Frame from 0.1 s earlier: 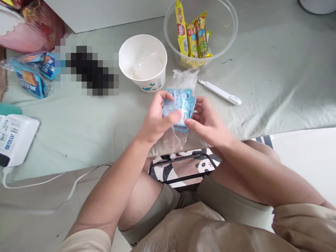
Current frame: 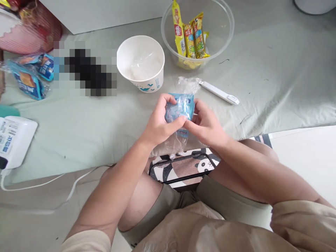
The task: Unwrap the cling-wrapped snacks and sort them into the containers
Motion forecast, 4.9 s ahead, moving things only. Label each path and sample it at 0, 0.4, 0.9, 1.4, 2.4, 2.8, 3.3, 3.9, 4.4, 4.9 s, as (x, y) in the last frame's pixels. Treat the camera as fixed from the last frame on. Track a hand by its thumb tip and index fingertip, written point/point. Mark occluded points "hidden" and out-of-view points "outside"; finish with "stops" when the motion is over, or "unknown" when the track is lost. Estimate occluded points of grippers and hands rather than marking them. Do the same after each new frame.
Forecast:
blue snack packet: (180, 112) (181, 110) (174, 121) (254, 1) (215, 24) stops
clear cling film: (180, 115) (176, 105) (109, 95) (112, 129) (156, 125) (163, 128) (172, 117) (178, 113) (178, 125) (187, 123)
left hand: (184, 115)/(173, 104) (166, 97)/(157, 101) (34, 84)/(57, 92) (75, 83)/(86, 92) (139, 91)/(131, 97) (158, 91)/(151, 97) (147, 99)/(146, 104) (159, 130)/(153, 94) (151, 123)/(143, 82) (166, 130)/(170, 123)
right hand: (180, 119)/(184, 108) (196, 97)/(184, 98) (169, 121)/(168, 114) (233, 15)/outside (188, 115)/(181, 110) (178, 130)/(181, 108) (198, 97)/(199, 102) (217, 74)/(215, 86) (213, 77)/(213, 86) (208, 79)/(210, 88)

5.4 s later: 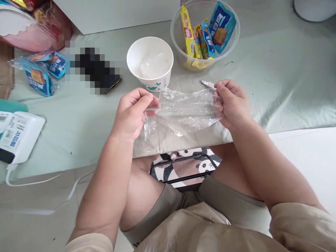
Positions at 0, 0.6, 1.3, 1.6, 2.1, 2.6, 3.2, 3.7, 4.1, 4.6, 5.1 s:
clear cling film: (181, 113) (173, 93) (184, 103) (183, 107) (177, 116) (171, 109) (172, 120) (189, 106) (179, 107) (183, 109) (185, 114)
left hand: (156, 92)/(149, 101) (134, 73)/(132, 88) (150, 97)/(127, 77) (155, 110)/(143, 95) (147, 103)/(140, 104) (134, 82)/(132, 91) (136, 74)/(136, 91) (180, 103)/(186, 111) (170, 102)/(155, 112) (176, 108)/(163, 91) (175, 123)/(181, 113)
right hand: (212, 80)/(215, 89) (211, 88)/(202, 82) (226, 86)/(228, 77) (230, 94)/(224, 94) (210, 103)/(214, 107) (215, 91)/(222, 85) (178, 123)/(189, 128) (189, 115)/(187, 123) (192, 103)/(187, 111) (202, 98)/(198, 106) (190, 124)/(193, 100)

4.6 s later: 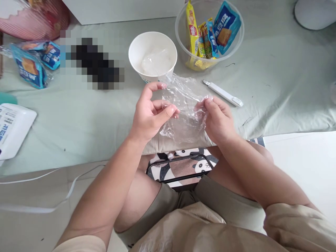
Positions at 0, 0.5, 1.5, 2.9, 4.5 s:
clear cling film: (185, 109) (186, 114) (185, 108) (188, 117) hidden
left hand: (179, 108)/(165, 89) (177, 123)/(183, 113) (179, 116)/(173, 113) (186, 120)/(186, 108) (39, 84)/(43, 96)
right hand: (205, 98)/(200, 107) (192, 124)/(196, 100) (195, 109)/(195, 110) (189, 121)/(189, 94) (112, 47)/(137, 36)

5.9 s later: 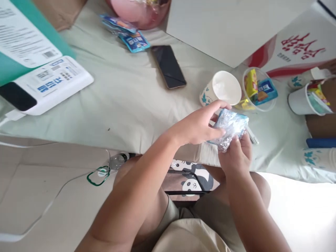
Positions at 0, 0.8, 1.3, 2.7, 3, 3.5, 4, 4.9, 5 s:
white utility knife: (252, 136) (246, 125) (242, 138) (245, 130) (254, 137) stops
blue snack packet: (231, 127) (224, 128) (218, 120) (219, 129) (217, 139) (224, 140) (220, 134) (215, 133) (213, 131)
clear cling film: (230, 130) (224, 129) (217, 122) (218, 130) (216, 141) (242, 132) (228, 112) (226, 116) (225, 113)
left hand: (228, 133)/(238, 116) (236, 131)/(235, 116) (228, 127)/(232, 114) (238, 127)/(234, 116) (228, 135)/(228, 127) (242, 140)/(233, 127) (234, 133)/(229, 127) (226, 117)/(222, 123) (224, 115)/(220, 120)
right hand: (232, 132)/(228, 125) (245, 129)/(245, 127) (238, 136)/(232, 138) (243, 134)/(243, 129) (232, 145)/(233, 138) (264, 132)/(251, 135) (238, 143)/(241, 134) (243, 152)/(243, 153) (240, 159)/(240, 162)

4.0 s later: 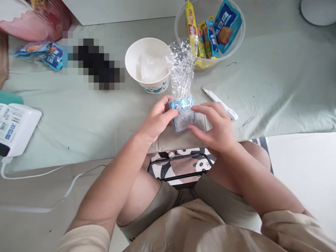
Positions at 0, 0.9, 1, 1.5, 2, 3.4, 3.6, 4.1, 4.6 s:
blue snack packet: (183, 114) (182, 114) (180, 112) (189, 118) (188, 114) (203, 114) (197, 118) (223, 113) (234, 9)
clear cling film: (182, 84) (180, 91) (176, 88) (201, 93) (192, 93) (195, 106) (191, 94) (163, 100) (169, 111)
left hand: (182, 112)/(177, 106) (170, 95)/(169, 104) (167, 94)/(166, 102) (189, 100)/(182, 108) (185, 94)/(179, 103) (184, 92)/(182, 104) (158, 87)/(167, 101) (147, 79)/(144, 95) (161, 92)/(154, 105)
right hand: (190, 123)/(190, 110) (194, 132)/(187, 136) (191, 143)/(186, 147) (197, 121)/(204, 118) (213, 105)/(213, 105) (194, 123)/(209, 95) (199, 117)/(205, 95) (215, 114)/(238, 90) (227, 24)/outside

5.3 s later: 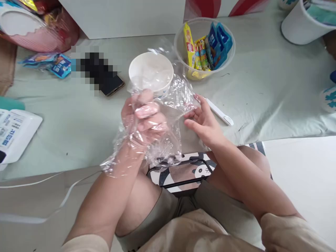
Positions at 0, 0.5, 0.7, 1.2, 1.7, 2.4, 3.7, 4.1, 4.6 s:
clear cling film: (155, 119) (152, 108) (171, 104) (180, 106) (168, 103) (168, 124) (173, 140) (170, 133) (176, 132)
left hand: (140, 91)/(142, 109) (114, 84)/(129, 103) (119, 84)/(124, 100) (147, 95)/(148, 101) (117, 89)/(129, 97) (139, 108)/(138, 125) (148, 131)/(150, 143) (129, 117)/(133, 124) (139, 113)/(133, 107)
right hand: (182, 122)/(187, 97) (205, 107)/(204, 115) (229, 96)/(207, 102) (218, 95)/(213, 96) (189, 115)/(190, 118) (211, 119)/(210, 99) (205, 134)/(196, 128) (209, 129)/(215, 106) (213, 118)/(225, 119)

